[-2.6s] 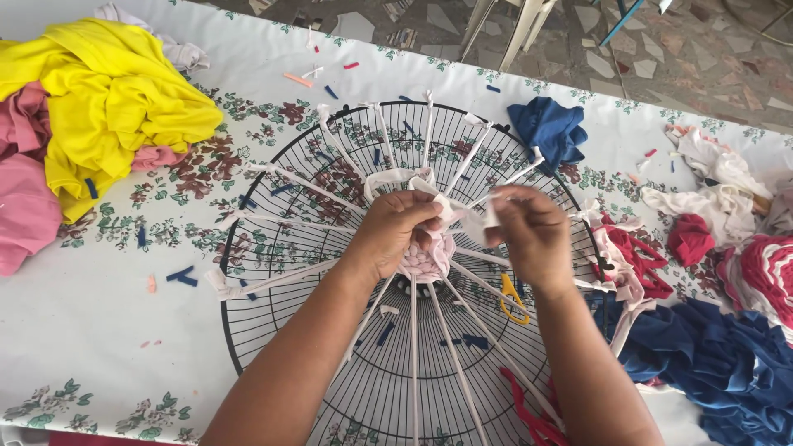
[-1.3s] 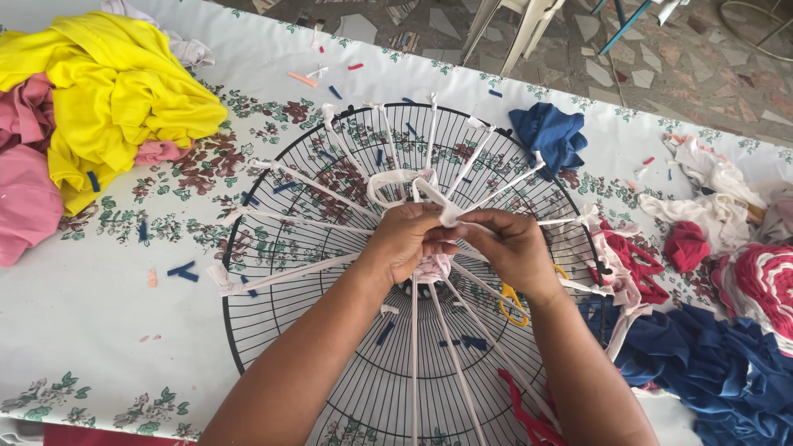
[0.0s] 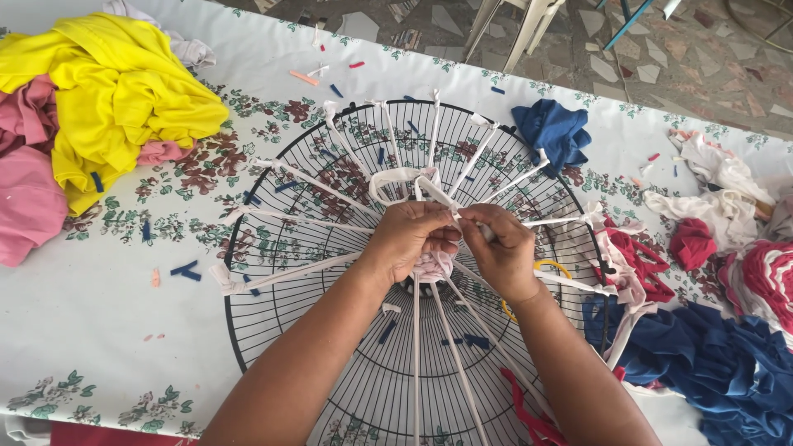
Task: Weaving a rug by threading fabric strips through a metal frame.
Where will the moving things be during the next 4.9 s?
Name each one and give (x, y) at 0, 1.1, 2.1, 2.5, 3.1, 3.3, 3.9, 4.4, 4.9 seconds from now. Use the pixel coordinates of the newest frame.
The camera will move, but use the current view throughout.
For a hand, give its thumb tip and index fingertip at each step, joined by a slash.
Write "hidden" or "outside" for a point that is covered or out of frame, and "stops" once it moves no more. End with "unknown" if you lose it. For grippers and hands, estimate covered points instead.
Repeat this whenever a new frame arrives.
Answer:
long white and pale pink fabric strip: (434, 198) (440, 197) (431, 197) (418, 201) (438, 202) (374, 161) (425, 197) (364, 198) (383, 178)
left hand: (450, 217)/(451, 216) (453, 226)/(464, 218) (446, 230)/(448, 225) (309, 157)/(317, 159) (416, 198)/(426, 193) (266, 131)/(278, 126) (426, 202)/(430, 194) (442, 221)/(461, 181) (323, 159)/(327, 151)
right hand: (463, 219)/(463, 215) (462, 228)/(471, 206) (459, 239)/(460, 231) (487, 212)/(486, 206) (483, 220)/(484, 213) (520, 194)/(521, 189) (486, 217)/(485, 209) (475, 223)/(472, 218) (509, 204)/(507, 201)

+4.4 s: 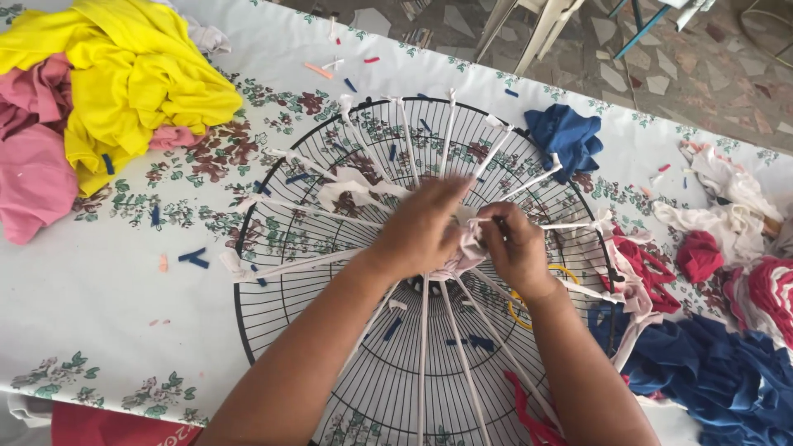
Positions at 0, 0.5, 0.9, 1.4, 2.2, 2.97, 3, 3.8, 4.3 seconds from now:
long white and pale pink fabric strip: (378, 192) (398, 173) (360, 188) (425, 193) (432, 198) (368, 194) (368, 194) (365, 194) (349, 186)
left hand: (456, 218)/(478, 179) (339, 150)/(343, 143) (458, 228)/(479, 176) (409, 192)/(415, 186) (428, 198)/(436, 192) (457, 224)/(465, 220) (456, 222)/(464, 219) (459, 219)/(466, 213) (434, 207)/(435, 191)
right hand: (488, 222)/(485, 217) (523, 205)/(521, 202) (480, 225)/(478, 220) (501, 212)/(498, 207) (484, 221)/(480, 217) (480, 227)/(478, 223) (481, 227)/(480, 224) (473, 226)/(477, 221) (473, 229)/(472, 226)

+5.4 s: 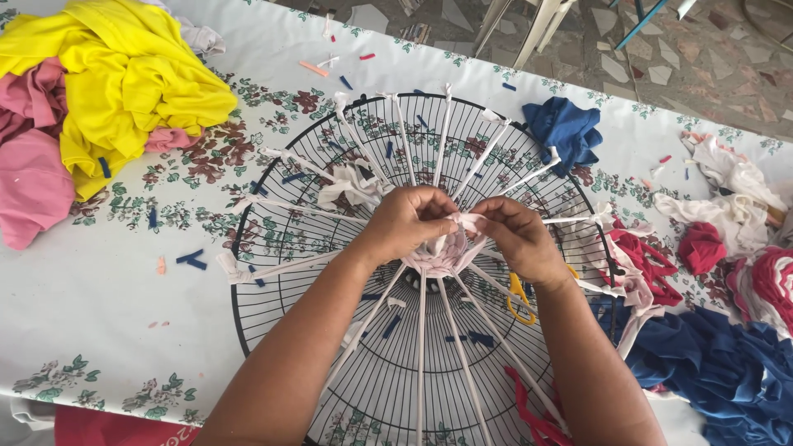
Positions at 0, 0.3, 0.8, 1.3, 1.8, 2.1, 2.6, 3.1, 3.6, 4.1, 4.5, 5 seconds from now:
long white and pale pink fabric strip: (357, 190) (356, 188) (351, 189) (353, 189) (359, 192) (356, 191) (356, 190) (353, 189) (449, 208) (478, 230) (474, 224) (369, 187)
left hand: (450, 227)/(453, 214) (452, 225)/(448, 218) (440, 223)/(434, 202) (446, 212)/(449, 206) (462, 229)/(470, 222) (453, 231)/(457, 224) (449, 228)/(453, 214) (440, 222)/(446, 211) (402, 217)/(405, 217) (473, 268)/(471, 254) (463, 240)/(470, 236) (373, 200)/(357, 196)
right hand: (479, 222)/(473, 211) (471, 226)/(465, 226) (483, 222)/(477, 222) (490, 218)/(483, 218) (477, 229)/(471, 227) (479, 227)/(474, 226) (487, 211)/(467, 213) (482, 221)/(466, 217) (552, 192)/(551, 180) (543, 202)/(546, 171) (507, 215)/(500, 197) (444, 252)/(444, 226)

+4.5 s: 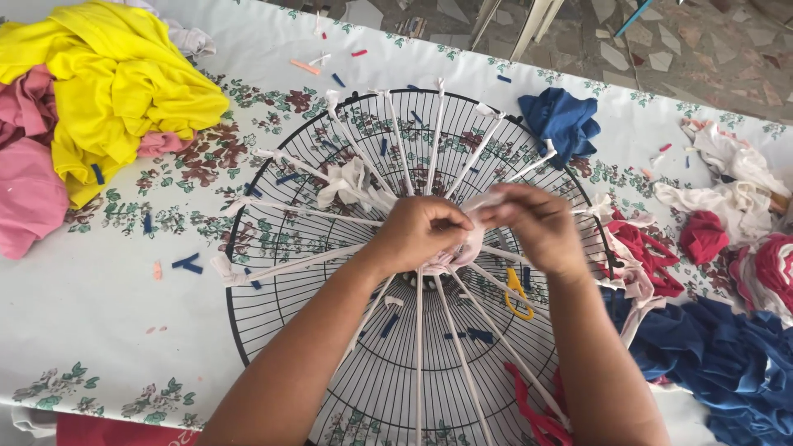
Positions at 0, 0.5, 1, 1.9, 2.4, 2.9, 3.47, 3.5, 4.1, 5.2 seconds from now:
long white and pale pink fabric strip: (468, 217) (363, 182) (446, 207) (467, 214) (471, 226) (483, 240) (479, 254) (481, 254) (505, 203) (488, 263)
left hand: (458, 233)/(464, 229) (368, 195)/(352, 191) (424, 197)/(440, 169) (457, 216)/(458, 192) (457, 224)/(470, 203) (482, 246)/(496, 236) (472, 244)/(493, 211) (474, 245)/(493, 211) (446, 233)/(474, 209) (444, 245)/(453, 241)
right hand: (502, 207)/(495, 189) (440, 246)/(440, 220) (441, 229)/(448, 227) (475, 257)/(457, 223) (501, 238)/(482, 227) (503, 233)/(482, 223) (482, 248)/(468, 227) (483, 246)/(470, 227) (537, 189)/(537, 182) (488, 255)/(473, 250)

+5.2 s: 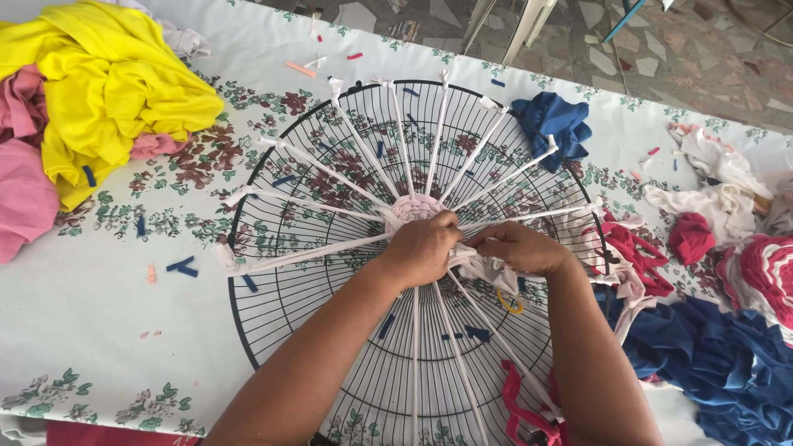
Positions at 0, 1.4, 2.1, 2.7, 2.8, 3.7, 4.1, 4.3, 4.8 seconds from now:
long white and pale pink fabric strip: (486, 264) (509, 193) (488, 211) (499, 227) (496, 228) (520, 194) (523, 180) (535, 173) (503, 183)
left hand: (442, 246)/(450, 242) (484, 209)/(476, 208) (474, 163)/(474, 146) (471, 208)/(471, 210) (470, 198)/(471, 202) (475, 172)/(474, 179) (536, 128)/(539, 108) (485, 202)/(489, 177) (509, 137)/(509, 133)
right hand: (485, 255)/(470, 251) (498, 169)/(495, 153) (475, 222)/(467, 193) (482, 220)/(478, 211) (481, 224)/(478, 213) (528, 163)/(524, 165) (519, 165)/(513, 163) (560, 130)/(536, 145) (487, 189)/(481, 170)

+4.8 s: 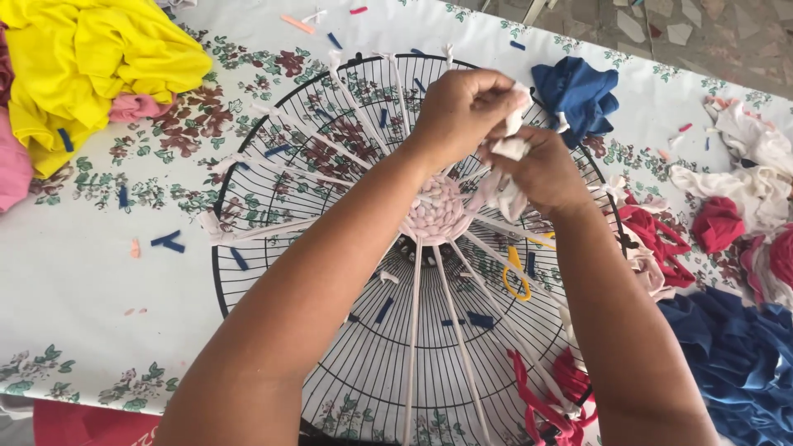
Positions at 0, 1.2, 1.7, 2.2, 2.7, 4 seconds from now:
long white and pale pink fabric strip: (508, 155) (473, 155) (489, 140) (526, 160) (514, 166) (487, 189)
left hand: (517, 102)/(517, 98) (477, 136)/(482, 126) (459, 213)/(461, 202) (457, 177)/(463, 172) (475, 158)/(479, 158) (468, 169)/(479, 172)
right hand: (489, 161)/(485, 140) (483, 154)/(471, 144) (503, 129)/(506, 114) (563, 135)/(543, 136) (536, 145)/(527, 161) (483, 176)/(482, 154)

